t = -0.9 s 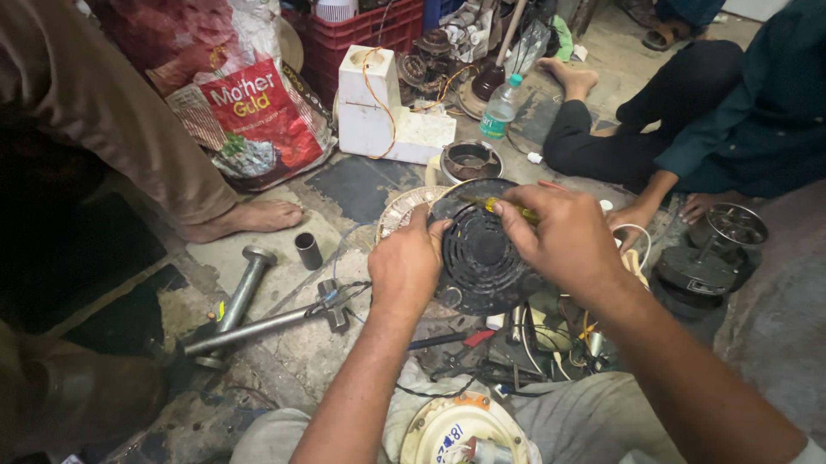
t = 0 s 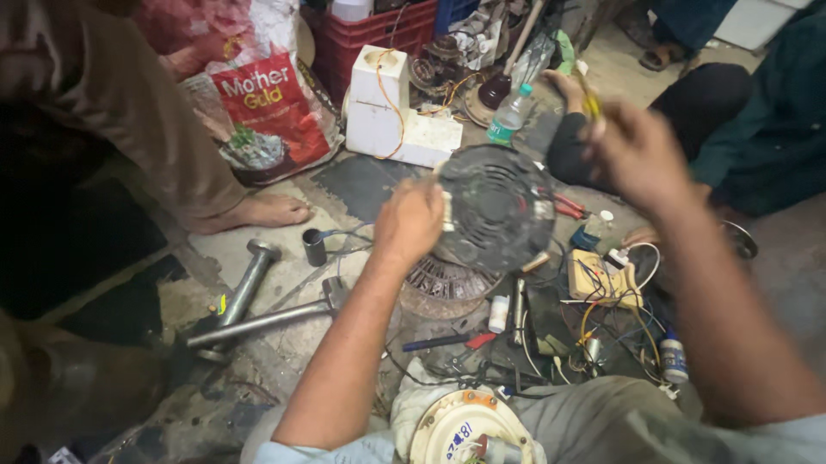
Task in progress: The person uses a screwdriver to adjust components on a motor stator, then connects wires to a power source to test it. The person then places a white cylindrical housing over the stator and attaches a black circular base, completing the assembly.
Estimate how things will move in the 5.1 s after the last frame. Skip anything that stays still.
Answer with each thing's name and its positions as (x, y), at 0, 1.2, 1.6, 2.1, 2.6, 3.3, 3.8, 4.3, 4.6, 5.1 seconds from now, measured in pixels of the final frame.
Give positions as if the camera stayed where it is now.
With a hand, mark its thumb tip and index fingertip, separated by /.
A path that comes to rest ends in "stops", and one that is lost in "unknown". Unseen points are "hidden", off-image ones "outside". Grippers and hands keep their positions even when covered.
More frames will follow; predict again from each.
white cylindrical housing with black vented base: (493, 213) (450, 201) (465, 212) (479, 214) (500, 211) stops
yellow-handled screwdriver: (590, 101) (529, 205) (514, 244) (494, 294) (473, 345) (394, 349) hidden hidden hidden hidden
dark marker pen with blue tip: (435, 342) (435, 342) (435, 342) (435, 342) (431, 338) (427, 333) (463, 321) (475, 335) (506, 365) (487, 359)
small blue marker cap: (412, 345) (412, 345) (412, 345) (412, 345) (410, 344) (408, 342) (455, 338) (518, 332) (488, 334) (475, 352)
left hand: (435, 186)/(431, 181) (405, 147)/(394, 149) (440, 149)/(427, 155) (438, 141)/(431, 144) (437, 348)/(452, 327) (394, 328)/(391, 329) (454, 333)/(448, 317) (465, 345)/(454, 338) (473, 341)/(477, 321) (453, 321)/(456, 316)
right hand: (577, 142)/(579, 126) (539, 218)/(515, 222) (559, 304)/(557, 303) (458, 342)/(460, 343) (460, 350)/(456, 332) (448, 335)/(441, 321) (470, 321)/(465, 315) (518, 336)/(497, 329) (510, 339)/(487, 352) (484, 372)/(480, 371)

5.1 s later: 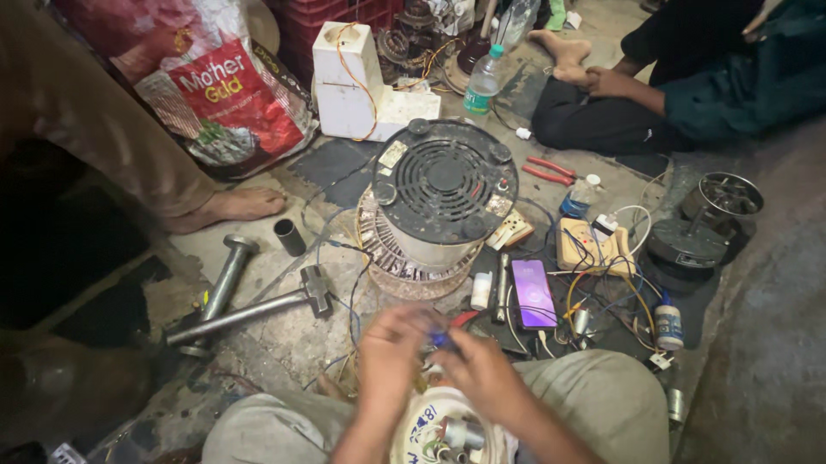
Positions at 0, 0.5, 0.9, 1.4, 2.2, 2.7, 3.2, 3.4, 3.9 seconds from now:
white cylindrical housing with black vented base: (444, 192) (445, 184) (445, 166) (441, 162) (446, 165) (450, 187) stops
yellow-handled screwdriver: hidden hidden hidden hidden hidden hidden (382, 363) (388, 368) (402, 371)
dark marker pen with blue tip: (448, 344) (516, 330) (512, 197) (486, 182) (541, 198) (562, 313) (472, 320) (468, 317) (453, 312)
small blue marker cap: (436, 338) hidden hidden hidden hidden hidden (386, 303) (393, 292) (399, 304)
left hand: (407, 309)/(411, 303) (407, 203)/(410, 177) (421, 132)/(423, 125) (422, 123)/(424, 118) (414, 140)/(421, 129) (390, 205)/(403, 189) (374, 291)/(383, 282) (380, 292)/(391, 281) (404, 304)/(407, 293)
right hand: (446, 357)/(445, 356) (504, 319)/(491, 286) (483, 187)/(493, 168) (457, 154)/(472, 141) (518, 160)/(535, 147) (536, 277)/(542, 261) (466, 320)/(473, 309) (460, 319)/(466, 310) (446, 314)/(452, 312)

